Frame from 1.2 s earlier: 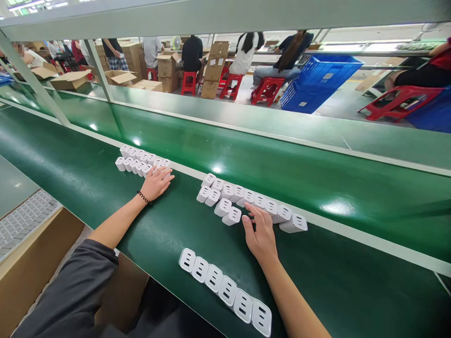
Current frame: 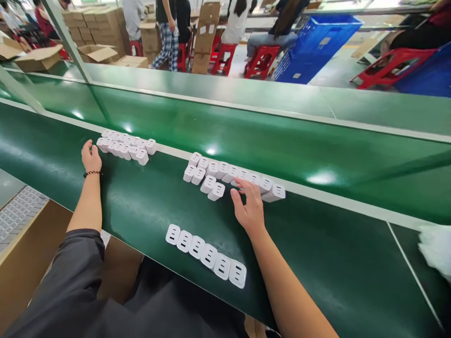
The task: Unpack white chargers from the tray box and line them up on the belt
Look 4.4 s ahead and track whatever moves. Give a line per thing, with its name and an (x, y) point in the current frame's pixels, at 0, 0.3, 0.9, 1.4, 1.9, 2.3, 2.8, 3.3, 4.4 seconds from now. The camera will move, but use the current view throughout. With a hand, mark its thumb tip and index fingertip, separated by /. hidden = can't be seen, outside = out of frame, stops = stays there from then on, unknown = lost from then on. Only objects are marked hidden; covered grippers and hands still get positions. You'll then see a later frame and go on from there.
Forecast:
bunch of three white chargers: (209, 255) (209, 255) (210, 256) (210, 256) (211, 257) (213, 257) (206, 260) (199, 247) (186, 242)
bunch of three white chargers: (184, 240) (184, 240) (183, 241) (184, 243) (185, 237) (185, 232) (185, 227) (182, 217) (217, 234)
left hand: (94, 144)/(93, 141) (153, 187)/(154, 170) (188, 259)/(192, 225) (204, 265)/(206, 236) (214, 268)/(214, 239) (206, 264)/(208, 233) (195, 252)/(204, 232) (209, 281)/(213, 265) (173, 262)/(184, 222)
right hand: (235, 190)/(234, 179) (202, 256)/(199, 220) (213, 274)/(213, 244) (218, 278)/(220, 249) (222, 279)/(225, 252) (228, 282)/(230, 256) (202, 270)/(212, 259) (204, 222)/(189, 214) (226, 233)/(214, 225)

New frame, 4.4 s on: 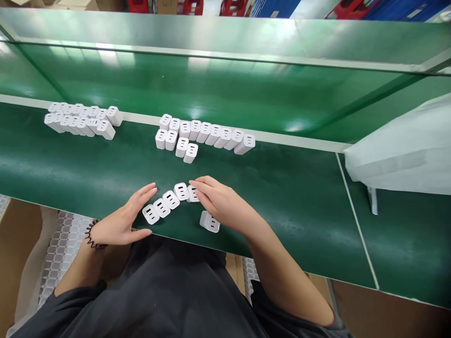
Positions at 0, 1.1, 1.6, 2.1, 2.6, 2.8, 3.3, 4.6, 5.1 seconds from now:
bunch of three white chargers: (192, 193) (195, 208) (193, 210) stops
left hand: (152, 228)/(156, 189) (186, 219)/(187, 194) (184, 218)/(189, 199) (171, 223)/(179, 191) (161, 220)/(161, 183) (160, 220)/(161, 183) (156, 222)/(156, 185) (156, 216)/(159, 195) (166, 217)/(168, 195)
right hand: (198, 190)/(188, 185) (207, 226)/(202, 196) (199, 219)/(196, 198) (196, 221)/(195, 197) (194, 220)/(194, 197) (193, 220)/(192, 197) (200, 223)/(199, 199) (199, 221)/(195, 201) (198, 221)/(195, 201)

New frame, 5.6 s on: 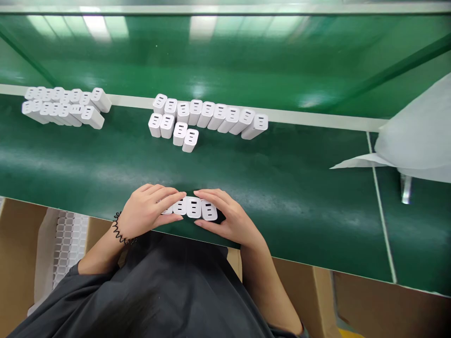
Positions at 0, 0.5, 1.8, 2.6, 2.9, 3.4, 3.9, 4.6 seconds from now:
bunch of three white chargers: (155, 206) (154, 205) (151, 213) (146, 202) (191, 169) (210, 146) (212, 145) (213, 140)
bunch of three white chargers: (194, 207) (193, 208) (89, 145) stops
left hand: (182, 216)/(183, 195) (183, 221)/(184, 189) (178, 225)/(170, 204) (124, 206)/(130, 192) (127, 193)/(130, 188) (170, 152)/(166, 122) (181, 148)/(182, 126) (180, 141)/(171, 109)
right hand: (196, 218)/(194, 193) (185, 216)/(183, 193) (74, 148)/(70, 130) (142, 211)/(131, 203) (187, 172)/(180, 162) (199, 152)/(203, 127) (201, 147)/(203, 127) (203, 143)/(208, 121)

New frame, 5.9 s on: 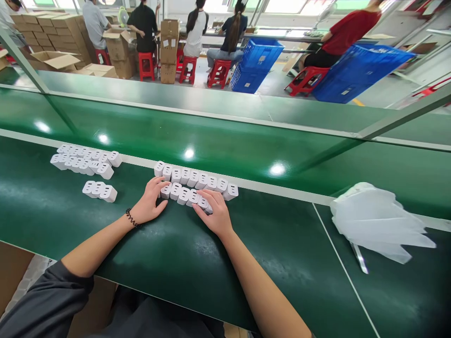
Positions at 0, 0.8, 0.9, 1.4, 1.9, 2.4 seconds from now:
bunch of three white chargers: (201, 201) (211, 205) (211, 205) (206, 207) (201, 212) (201, 212)
bunch of four white chargers: (171, 191) (180, 194) (180, 194) (158, 202) (151, 248) (151, 256)
left hand: (165, 199)/(170, 183) (185, 205)/(184, 183) (186, 205)/(183, 184) (156, 191)/(169, 193) (144, 214)/(164, 225) (150, 259)/(145, 232)
right hand: (195, 203)/(196, 193) (206, 197)/(201, 191) (207, 197)/(200, 191) (199, 210)/(199, 198) (157, 258)/(145, 227) (157, 263)/(143, 227)

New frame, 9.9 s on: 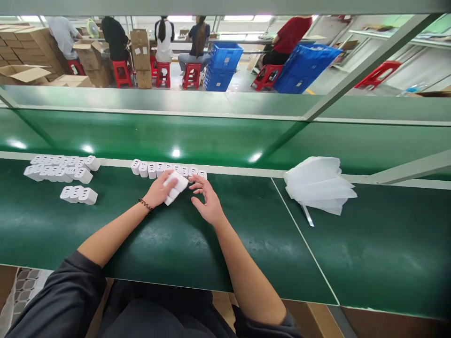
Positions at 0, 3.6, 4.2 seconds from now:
left hand: (179, 178)/(179, 175) outside (160, 177)/(159, 161)
right hand: (194, 197)/(192, 177) (168, 209)/(166, 204) (173, 207)/(168, 206)

